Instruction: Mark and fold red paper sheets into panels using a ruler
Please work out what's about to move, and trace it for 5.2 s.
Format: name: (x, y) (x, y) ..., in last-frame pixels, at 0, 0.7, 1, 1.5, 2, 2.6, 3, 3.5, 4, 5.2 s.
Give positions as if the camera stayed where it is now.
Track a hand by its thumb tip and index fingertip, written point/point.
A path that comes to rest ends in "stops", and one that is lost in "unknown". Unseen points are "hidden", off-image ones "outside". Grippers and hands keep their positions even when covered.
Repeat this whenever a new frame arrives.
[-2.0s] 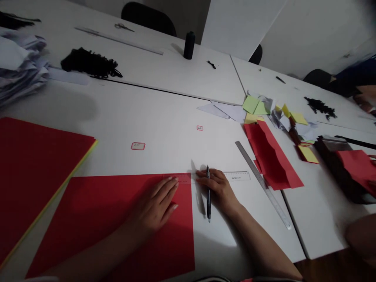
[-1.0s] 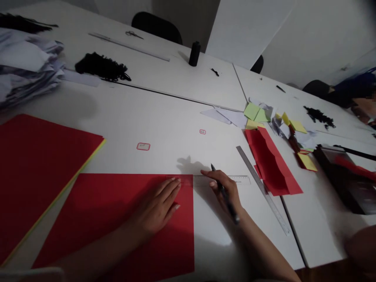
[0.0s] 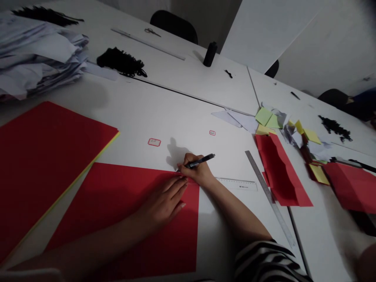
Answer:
black pen: (197, 162) (196, 162) (201, 158) (220, 208) (197, 210) (209, 194) (210, 191) stops
clear plastic ruler: (219, 183) (219, 182) (219, 182) (225, 187) (208, 186) (201, 182) stops
left hand: (184, 202)/(189, 185) (184, 202)/(189, 185) (184, 202)/(189, 185) (189, 204)/(197, 185) (175, 205)/(181, 185) (173, 204)/(177, 181) (174, 205)/(181, 183) stops
right hand: (178, 167)/(189, 170) (178, 167)/(189, 170) (181, 161)/(190, 166) (208, 197)/(199, 192) (185, 196)/(177, 191) (192, 189)/(193, 178) (194, 189)/(196, 177) stops

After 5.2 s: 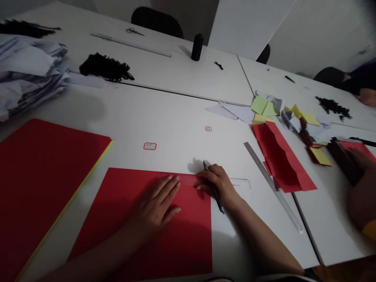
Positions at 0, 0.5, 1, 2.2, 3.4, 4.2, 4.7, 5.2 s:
black pen: (214, 188) (228, 185) (181, 161) (184, 159) (194, 194) (199, 192) stops
clear plastic ruler: (204, 181) (204, 181) (204, 183) (204, 183) (190, 181) stops
left hand: (178, 207)/(183, 184) (177, 207)/(181, 186) (178, 209)/(181, 187) (178, 209)/(180, 188) (169, 205)/(172, 185) stops
right hand: (197, 186)/(197, 176) (203, 174)/(194, 167) (159, 169)/(168, 170) (161, 165)/(169, 166) (181, 188)/(177, 180) (185, 185)/(182, 178) stops

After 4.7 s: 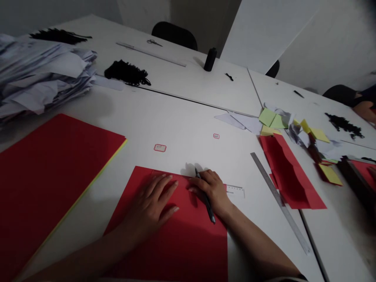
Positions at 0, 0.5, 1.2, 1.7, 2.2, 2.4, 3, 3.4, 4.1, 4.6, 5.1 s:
black pen: (205, 197) (205, 197) (205, 197) (206, 197) (205, 196) (206, 197) (206, 196) (206, 197) (218, 189) (171, 158) (171, 160)
right hand: (191, 188)/(189, 182) (191, 188)/(189, 181) (191, 189)/(189, 182) (191, 189)/(190, 182) (191, 188)/(190, 181) (191, 189)/(189, 181) (191, 189)/(190, 182) (191, 189)/(189, 182) (196, 180)/(189, 173) (149, 168)/(158, 168) (152, 169)/(161, 171)

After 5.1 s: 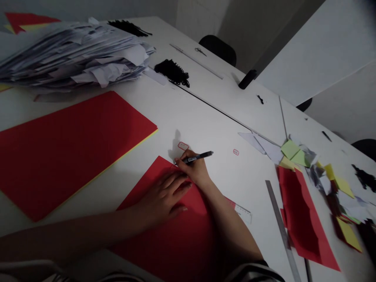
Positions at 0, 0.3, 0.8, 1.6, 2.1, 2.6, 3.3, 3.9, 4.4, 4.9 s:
black pen: (194, 158) (195, 158) (196, 157) (220, 223) (222, 222) (232, 214) (213, 199) (218, 200) stops
clear plastic ruler: (210, 193) (210, 193) (210, 193) (214, 197) (221, 203) (232, 199) (213, 181) (212, 177) stops
red paper sheet: (175, 219) (175, 219) (175, 219) (175, 219) (182, 230) (185, 228) (184, 215) (186, 210) stops
left hand: (187, 206)/(192, 186) (188, 206)/(193, 186) (187, 206)/(192, 186) (187, 204)/(194, 187) outside/(190, 251) (180, 224)/(187, 207) (195, 200)/(196, 199) (193, 198)/(198, 173) (192, 195)/(196, 170) (193, 196)/(196, 170)
right hand: (175, 161)/(182, 165) (175, 161)/(182, 165) (176, 159)/(183, 164) (217, 209)/(208, 196) (221, 210)/(215, 199) (238, 209)/(231, 197) (215, 187)/(208, 180) (217, 187)/(210, 180) (219, 187)/(212, 180) (220, 187)/(214, 180)

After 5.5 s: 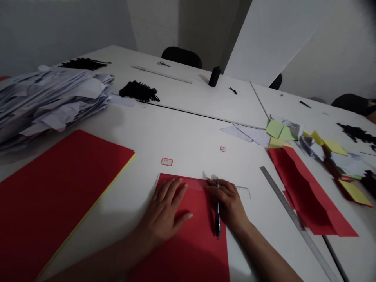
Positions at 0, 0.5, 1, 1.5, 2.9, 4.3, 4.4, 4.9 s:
black pen: (217, 208) (218, 207) (218, 205) (218, 206) (219, 205) (218, 206) (218, 206) (240, 189)
right hand: (217, 194)/(207, 188) (216, 192)/(207, 188) (216, 192)/(208, 187) (217, 193)/(208, 188) (216, 192)/(208, 188) (217, 192)/(208, 188) (216, 192)/(207, 188) (209, 184)/(203, 180)

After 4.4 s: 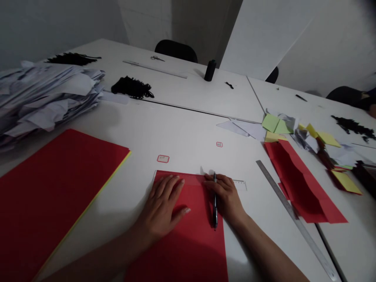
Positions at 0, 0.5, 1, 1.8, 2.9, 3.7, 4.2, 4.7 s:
black pen: (215, 201) (235, 183) (204, 163) (203, 164) (233, 199) (240, 190) (239, 186) (240, 186)
clear plastic ruler: (201, 181) (200, 180) (200, 181) (200, 180) (231, 188) (236, 180) stops
left hand: (187, 207)/(185, 181) (187, 207)/(185, 181) (187, 206)/(185, 182) (187, 206)/(185, 181) (187, 205)/(186, 180) (205, 204)/(208, 184) (207, 203)/(213, 184) (207, 203)/(212, 183)
right hand: (213, 187)/(204, 183) (204, 180)/(199, 176) (185, 167)/(192, 171) (184, 167)/(193, 171) (221, 190)/(215, 182) (229, 185)/(225, 175) (226, 183)/(228, 172) (226, 182)/(227, 171)

